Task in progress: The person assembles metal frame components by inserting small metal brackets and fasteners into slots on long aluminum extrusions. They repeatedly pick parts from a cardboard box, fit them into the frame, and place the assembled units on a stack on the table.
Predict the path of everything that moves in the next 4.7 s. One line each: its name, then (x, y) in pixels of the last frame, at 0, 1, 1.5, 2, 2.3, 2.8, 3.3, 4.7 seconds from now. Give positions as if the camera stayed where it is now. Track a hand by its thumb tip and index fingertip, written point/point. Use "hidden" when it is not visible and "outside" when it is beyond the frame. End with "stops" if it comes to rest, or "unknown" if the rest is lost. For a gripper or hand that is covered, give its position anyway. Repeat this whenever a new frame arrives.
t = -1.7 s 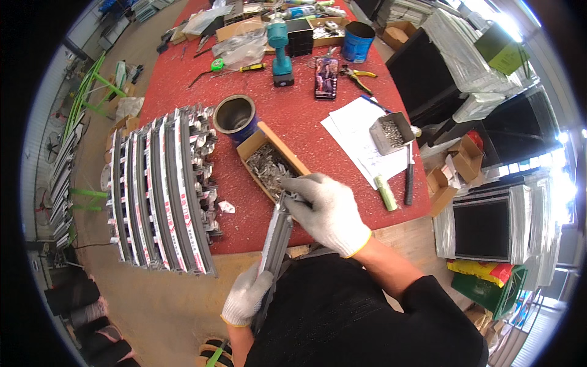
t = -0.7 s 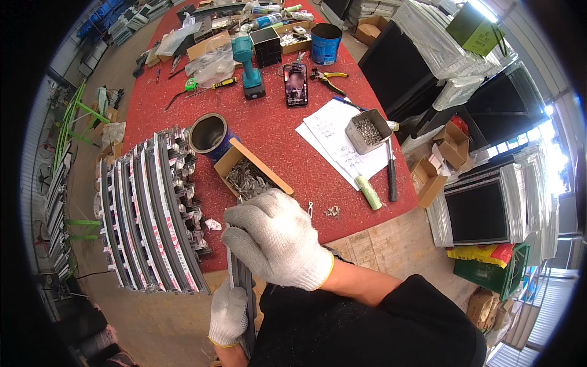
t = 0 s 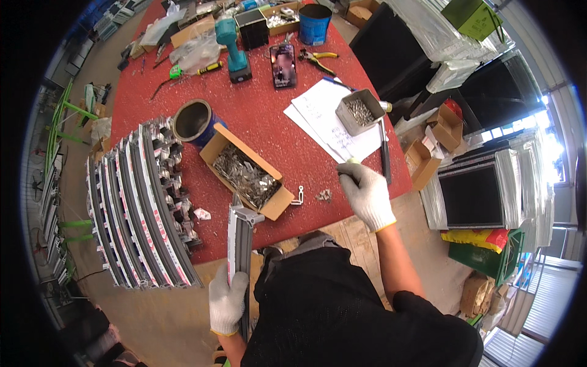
long grey aluminum extrusion: (238, 271) (249, 270) (238, 280) (237, 278) (233, 274) (219, 280) (208, 277) (245, 264)
aluminum corner connector: (251, 217) (264, 224) (240, 234) (241, 232) (237, 229) (210, 232) (179, 216) (267, 226)
thin steel angle bracket: hidden hidden hidden hidden hidden (238, 200) (232, 258) (254, 191)
left hand: (241, 273)/(238, 269) (251, 279)/(243, 271) (242, 290)/(237, 285) (241, 288)/(236, 281) (237, 285)/(232, 277) (214, 286)/(231, 276) (193, 278)/(216, 249) (247, 285)/(235, 262)
right hand: (344, 177)/(341, 169) (311, 201)/(309, 196) (250, 175)/(248, 172) (245, 170)/(251, 168) (242, 175)/(248, 173) (244, 193)/(249, 198) (238, 252)/(234, 247) (262, 193)/(263, 187)

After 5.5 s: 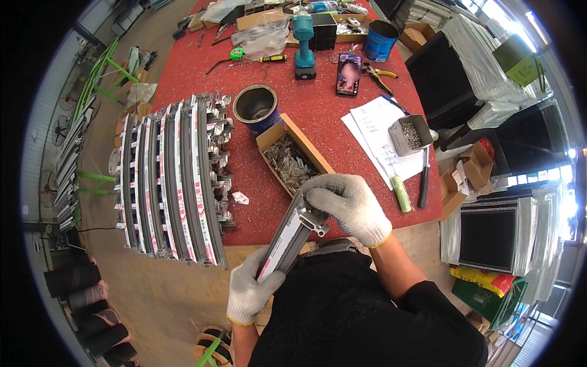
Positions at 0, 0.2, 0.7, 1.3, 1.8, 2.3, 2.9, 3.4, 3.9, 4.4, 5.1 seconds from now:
long grey aluminum extrusion: (281, 253) (282, 253) (283, 253) (279, 252) (280, 252) (281, 253) (277, 249) (283, 248) (290, 249) (294, 252) (294, 257)
aluminum corner connector: (316, 226) (318, 227) (323, 228) (313, 223) (315, 222) (316, 220) (313, 215) (317, 218) (324, 218) (333, 221) (338, 227)
thin steel angle bracket: (302, 195) (304, 196) (290, 203) (317, 187) (309, 191) (305, 195) (304, 197) (308, 202) (316, 203) (325, 205) (330, 211)
small screw: hidden hidden hidden hidden hidden hidden hidden hidden (371, 196) (333, 184) (324, 196)
left hand: (280, 274)/(269, 250) (281, 275)/(271, 250) (284, 274)/(275, 246) (278, 272)/(268, 245) (279, 271)/(269, 246) (282, 271)/(273, 249) (279, 265)/(271, 245) (284, 267)/(276, 247) (292, 268)/(283, 247) (295, 271)/(285, 248) (296, 275)/(287, 251)
right hand: (311, 198)/(303, 194) (310, 197)/(304, 197) (304, 199)/(295, 198) (330, 196)/(325, 182) (322, 197)/(318, 183) (319, 202)/(311, 191) (377, 193)/(376, 186) (367, 203)/(370, 201) (371, 196)/(373, 197) (343, 192)/(339, 184) (334, 198)/(329, 190)

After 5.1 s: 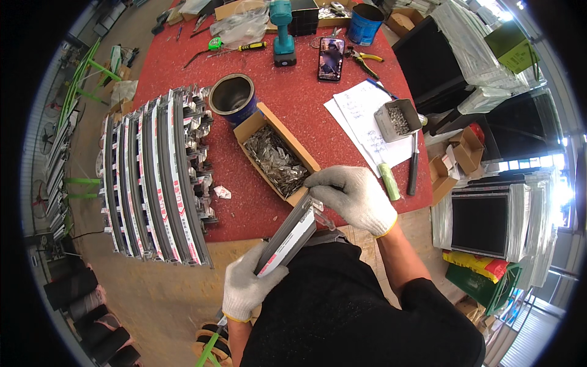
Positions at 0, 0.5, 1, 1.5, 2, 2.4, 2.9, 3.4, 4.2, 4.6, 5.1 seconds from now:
long grey aluminum extrusion: (279, 251) (263, 239) (154, 207) (244, 260) (263, 276) (270, 266) (267, 255) (273, 253) (277, 251) (276, 249) (273, 254)
aluminum corner connector: (324, 219) (305, 200) (77, 126) (120, 277) (186, 329) hidden hidden hidden (227, 340) (229, 338) hidden
aluminum corner connector: (327, 193) (327, 193) (327, 193) (327, 193) (327, 193) (327, 192) (327, 191) (335, 175) (323, 180) (316, 187) hidden
thin steel angle bracket: (315, 202) (293, 181) hidden hidden hidden hidden hidden hidden hidden hidden hidden
left hand: (282, 270)/(272, 246) (265, 257)/(253, 236) (126, 193)/(147, 186) (203, 292)/(209, 284) (267, 285)/(256, 270) (270, 276)/(262, 263) (266, 269)/(259, 257) (270, 266)/(263, 255) (273, 267)/(263, 254) (277, 264)/(266, 255) (276, 265)/(265, 261)
right hand: (317, 189)/(311, 181) (329, 161)/(311, 164) (249, 256)/(243, 221) (270, 257)/(264, 248) (284, 269)/(278, 263) (323, 199)/(325, 192) (330, 181)/(336, 187) (339, 176)/(335, 170) (322, 184)/(321, 173) (313, 190)/(314, 179) (306, 195)/(307, 183)

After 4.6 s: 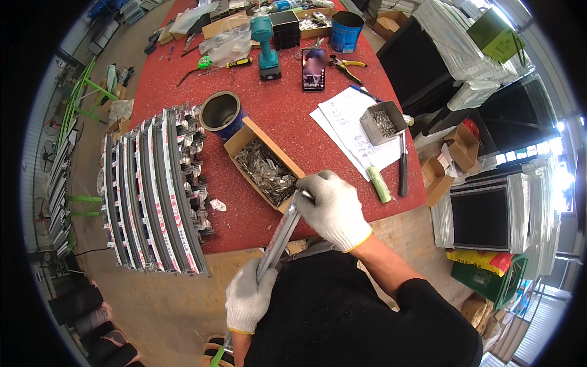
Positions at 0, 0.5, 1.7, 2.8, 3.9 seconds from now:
long grey aluminum extrusion: (271, 257) (268, 262) (240, 277) stops
aluminum corner connector: (305, 195) hidden (237, 231) (245, 228) (242, 226)
left hand: (272, 271)/(261, 264) (271, 272)/(261, 269) (243, 290)/(241, 289) (244, 291)/(247, 291) (243, 290)/(246, 288)
right hand: (301, 197)/(301, 186) (293, 202)/(294, 191) (269, 174)/(270, 174) (260, 199)/(251, 195) (249, 210)/(240, 208)

